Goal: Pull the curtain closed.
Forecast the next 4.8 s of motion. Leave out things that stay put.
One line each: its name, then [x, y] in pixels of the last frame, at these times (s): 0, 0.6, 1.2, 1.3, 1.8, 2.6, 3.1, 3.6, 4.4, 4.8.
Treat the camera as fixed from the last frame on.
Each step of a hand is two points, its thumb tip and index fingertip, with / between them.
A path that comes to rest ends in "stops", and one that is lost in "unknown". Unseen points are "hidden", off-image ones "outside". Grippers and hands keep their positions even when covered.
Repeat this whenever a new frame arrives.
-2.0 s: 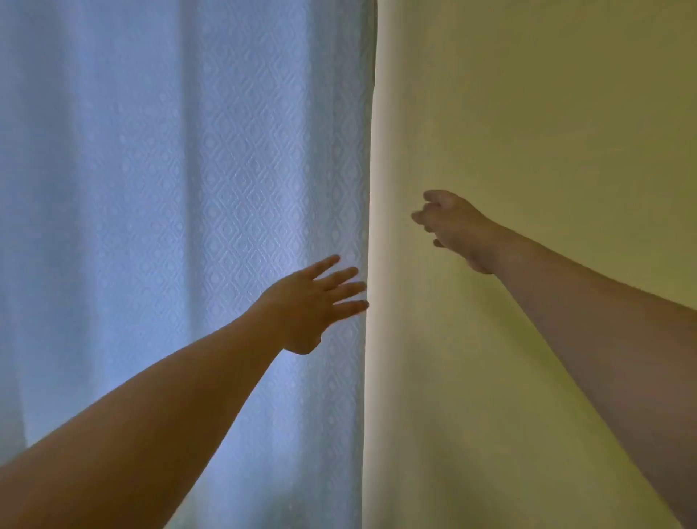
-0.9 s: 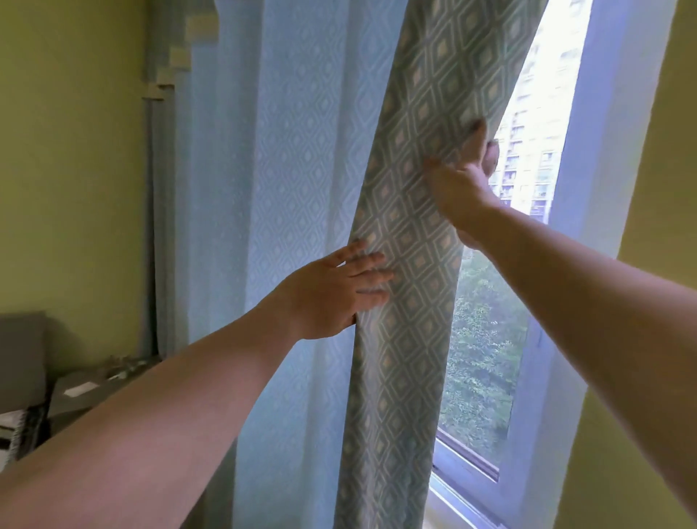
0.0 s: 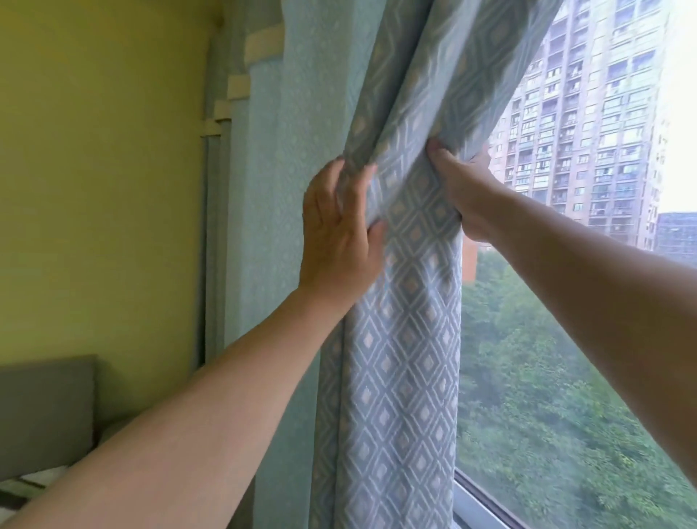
blue diamond-patterned curtain: [381, 284] [331, 253] [289, 235] [284, 232] [259, 229] [251, 226] [245, 227] [233, 224] [228, 223] [225, 223]
left hand: [376, 221]/[363, 171] [319, 199]/[312, 208] [275, 201]/[246, 191] [272, 201]/[240, 195] [248, 206]/[246, 211] [240, 209]/[238, 211] [231, 208]/[230, 212] [216, 209]/[217, 210] [213, 214]/[212, 215] [211, 216]/[212, 217]
right hand: [428, 138]/[452, 152] [356, 173]/[363, 180] [304, 180]/[320, 184] [299, 181]/[316, 185] [272, 189]/[288, 192] [260, 195]/[273, 195] [251, 195]/[262, 195] [234, 197]/[246, 197] [229, 202]/[242, 202] [227, 203]/[239, 203]

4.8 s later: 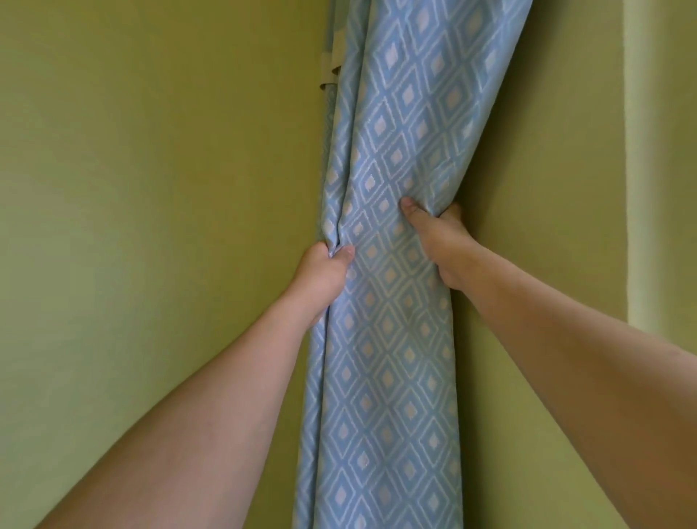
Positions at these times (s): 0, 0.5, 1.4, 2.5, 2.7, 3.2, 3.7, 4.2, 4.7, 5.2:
blue diamond-patterned curtain: [387, 267] [371, 266] [355, 274] [362, 202] [362, 184] [359, 179] [351, 193] [350, 203] [347, 235] [346, 284]
left hand: [349, 243]/[352, 249] [345, 246]/[349, 252] [332, 269]/[336, 268] [349, 137]/[373, 89] [353, 116]/[382, 89] [351, 126]/[356, 112] [339, 151]/[343, 147] [337, 163]/[337, 158] [332, 213]/[337, 200] [333, 277]/[336, 260]
right hand: [403, 194]/[433, 198] [386, 206]/[404, 205] [372, 240]/[379, 232] [374, 197]/[410, 168] [385, 160]/[417, 147] [386, 150]/[395, 140] [376, 169]/[382, 158] [372, 176]/[378, 164] [363, 219]/[377, 197] [366, 287]/[375, 260]

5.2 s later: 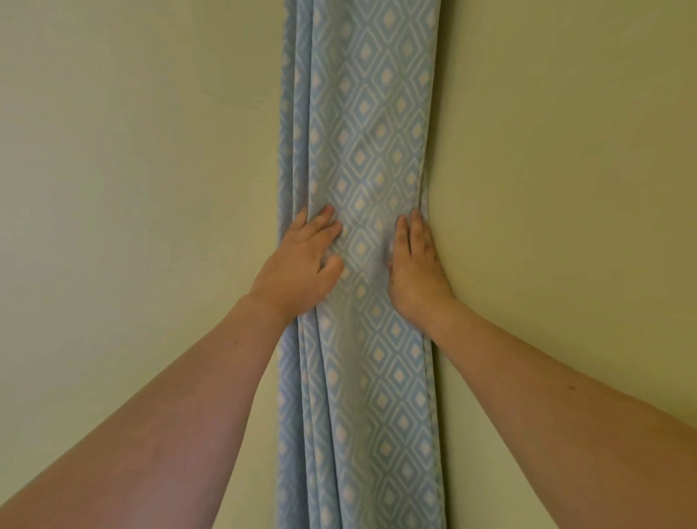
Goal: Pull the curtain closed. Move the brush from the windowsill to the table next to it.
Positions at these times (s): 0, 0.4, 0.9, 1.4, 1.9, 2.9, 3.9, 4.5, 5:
blue diamond-patterned curtain: [359, 262] [363, 328] [374, 378] [391, 403] [405, 409] outside stops
left hand: [336, 250]/[338, 218] [346, 353]/[340, 294] [358, 421]/[347, 353] [386, 518]/[372, 415] outside/[384, 469] outside/[396, 505] unknown
right hand: [393, 265]/[406, 216] [404, 343]/[412, 288] [411, 417]/[424, 345] [445, 528]/[460, 422] outside/[494, 498] outside unknown

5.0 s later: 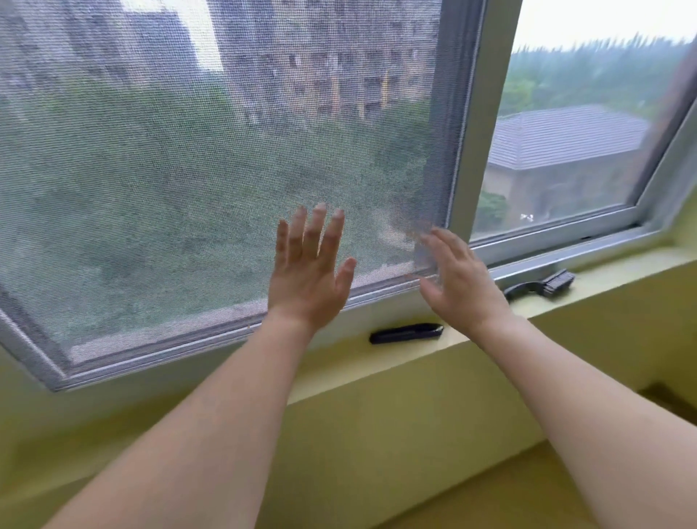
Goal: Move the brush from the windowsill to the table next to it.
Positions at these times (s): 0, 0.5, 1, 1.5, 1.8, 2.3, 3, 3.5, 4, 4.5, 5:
blue folding comb: [406, 333] [406, 333] [436, 329] [478, 299] [490, 293] [462, 315] [240, 528] outside outside outside outside
black hairbrush: [539, 287] [539, 287] [539, 287] [545, 281] [544, 282] [543, 299] [339, 414] outside outside outside outside
left hand: [353, 261]/[336, 212] [393, 316]/[395, 314] [416, 326]/[418, 329] [473, 298]/[466, 300] [485, 291]/[479, 294] [465, 307]/[459, 308] [244, 496]/[239, 497] outside outside outside outside
right hand: [422, 281]/[422, 236] [454, 319]/[445, 293] [473, 305]/[455, 293] [538, 285]/[525, 282] [534, 281]/[524, 285] [518, 299]/[513, 302] [307, 413]/[306, 414] outside outside outside outside

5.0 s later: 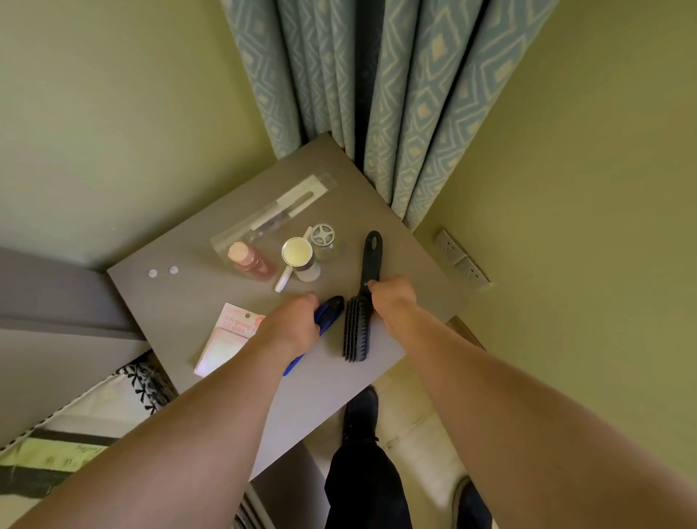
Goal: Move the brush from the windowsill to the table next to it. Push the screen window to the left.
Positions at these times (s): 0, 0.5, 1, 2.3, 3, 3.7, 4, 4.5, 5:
black hairbrush: [364, 297] [417, 296] [417, 296] hidden hidden hidden hidden hidden hidden
left hand: [314, 322]/[312, 317] [359, 315]/[347, 316] [694, 355]/[632, 306] unknown
right hand: [368, 283]/[365, 287] [424, 306]/[421, 306] outside unknown

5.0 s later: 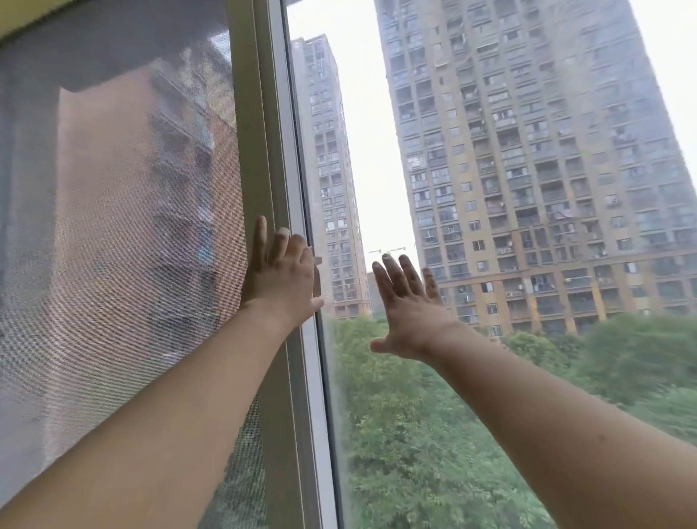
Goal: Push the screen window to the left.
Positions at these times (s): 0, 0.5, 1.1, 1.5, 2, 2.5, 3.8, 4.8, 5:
sliding glass window panel: [512, 256] [512, 256] [512, 256] [512, 256] [512, 256] [613, 250] [624, 280] [580, 306] [561, 311]
left hand: [327, 298]/[301, 247] [322, 298]/[301, 249] [466, 260]/[447, 212] [626, 224]/[605, 174] outside outside outside outside outside
right hand: [366, 342]/[379, 257] [365, 339]/[378, 255] [515, 282]/[538, 201] [690, 216]/outside outside outside outside outside outside

